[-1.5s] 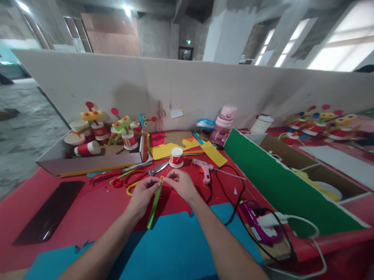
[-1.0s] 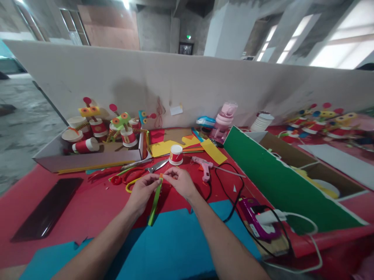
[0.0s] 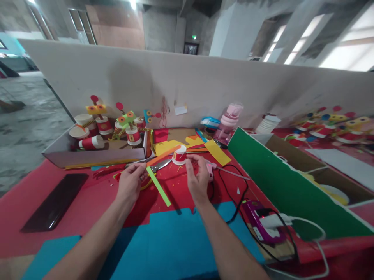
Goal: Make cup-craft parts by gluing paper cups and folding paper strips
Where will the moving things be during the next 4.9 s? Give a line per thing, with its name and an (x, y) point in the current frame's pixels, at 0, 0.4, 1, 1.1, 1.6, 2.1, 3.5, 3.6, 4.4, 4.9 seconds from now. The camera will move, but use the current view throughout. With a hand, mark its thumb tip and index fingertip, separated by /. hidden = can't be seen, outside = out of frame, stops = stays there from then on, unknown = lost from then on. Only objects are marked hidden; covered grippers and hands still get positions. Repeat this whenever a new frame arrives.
joined green and orange paper strips: (150, 169) (155, 171) (167, 171) (165, 174) (159, 176) stops
left hand: (148, 164)/(146, 167) (152, 168)/(151, 170) (160, 172)/(161, 173) (159, 171)/(159, 171) (160, 173)/(158, 178) (162, 174)/(160, 177) (160, 174)/(156, 177) (160, 174)/(157, 177) (162, 175)/(160, 178) (163, 177)/(160, 179)
right hand: (188, 161)/(187, 157) (153, 188)/(160, 175) (164, 173)/(165, 175) (162, 175)/(165, 177) (159, 180)/(162, 180) (164, 177)/(164, 176) (162, 177)/(162, 181) (162, 177)/(162, 181) (164, 177)/(164, 177) (164, 176)/(165, 176)

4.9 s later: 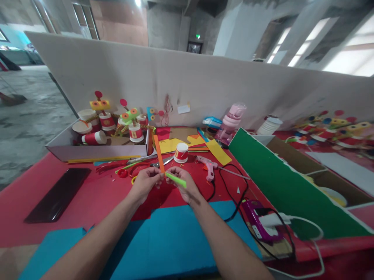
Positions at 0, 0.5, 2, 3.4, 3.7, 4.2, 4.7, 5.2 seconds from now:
left hand: (166, 173)/(162, 176) (164, 178)/(164, 176) (166, 172)/(163, 172) (168, 173)/(166, 174) (117, 171)/(111, 161) (81, 182)/(64, 176) (53, 202)/(56, 190) (57, 196)/(64, 187)

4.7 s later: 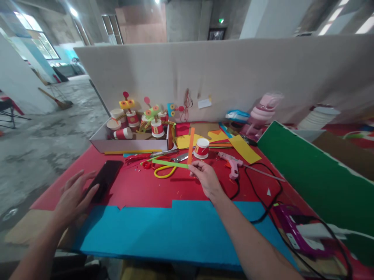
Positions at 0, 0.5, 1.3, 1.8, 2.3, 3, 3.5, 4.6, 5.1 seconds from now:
left hand: (97, 184)/(98, 174) (100, 179)/(103, 173) (162, 178)/(165, 177) (190, 167)/(190, 166) (188, 163)/(186, 167) (191, 164)/(189, 167) stops
right hand: (189, 165)/(190, 167) (189, 165)/(190, 167) (194, 162)/(198, 160) (194, 161)/(198, 160) (190, 164)/(192, 164) (192, 163)/(193, 163) (192, 164)/(191, 166) (193, 162)/(193, 166) (195, 164)/(194, 164)

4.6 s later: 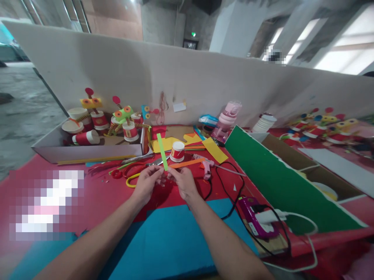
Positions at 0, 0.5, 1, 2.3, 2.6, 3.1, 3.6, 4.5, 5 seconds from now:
left hand: (165, 169)/(164, 171) (165, 170)/(163, 173) (165, 170)/(162, 173) (163, 169)/(162, 171) (163, 168)/(161, 170) (141, 151)/(140, 153) (167, 169)/(166, 172) (166, 170)/(164, 174) (164, 170)/(163, 174)

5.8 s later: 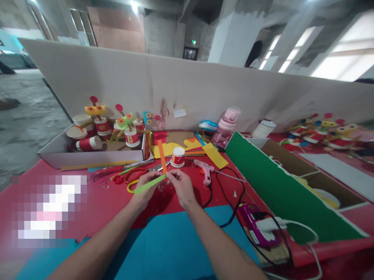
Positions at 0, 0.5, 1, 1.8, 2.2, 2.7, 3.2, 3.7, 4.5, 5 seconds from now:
right hand: (167, 173)/(167, 175) (166, 175)/(166, 176) (165, 176)/(167, 178) (164, 177)/(164, 176) (166, 175)/(165, 178) (189, 162)/(186, 167) (166, 177)/(167, 177) (165, 175)/(165, 176) stops

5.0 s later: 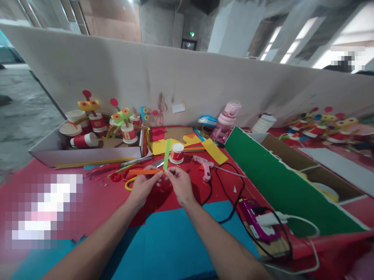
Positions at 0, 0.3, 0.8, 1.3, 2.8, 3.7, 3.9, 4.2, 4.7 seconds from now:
joined green and orange paper strips: (164, 170) (163, 171) (162, 172) (161, 171) (164, 178) (160, 171) stops
left hand: (163, 172)/(161, 175) (162, 173)/(160, 176) (162, 174)/(160, 178) (162, 173)/(159, 178) (151, 166)/(149, 168) (162, 174)/(159, 176) (162, 174)/(160, 177) (162, 174)/(160, 177) (163, 178)/(160, 177)
right hand: (166, 170)/(165, 172) (163, 173)/(164, 174) (163, 174)/(164, 174) (164, 172)/(164, 173) (163, 177)/(163, 179) (164, 174)/(163, 173) (164, 174)/(164, 173) (165, 174)/(166, 173) (162, 174)/(162, 173)

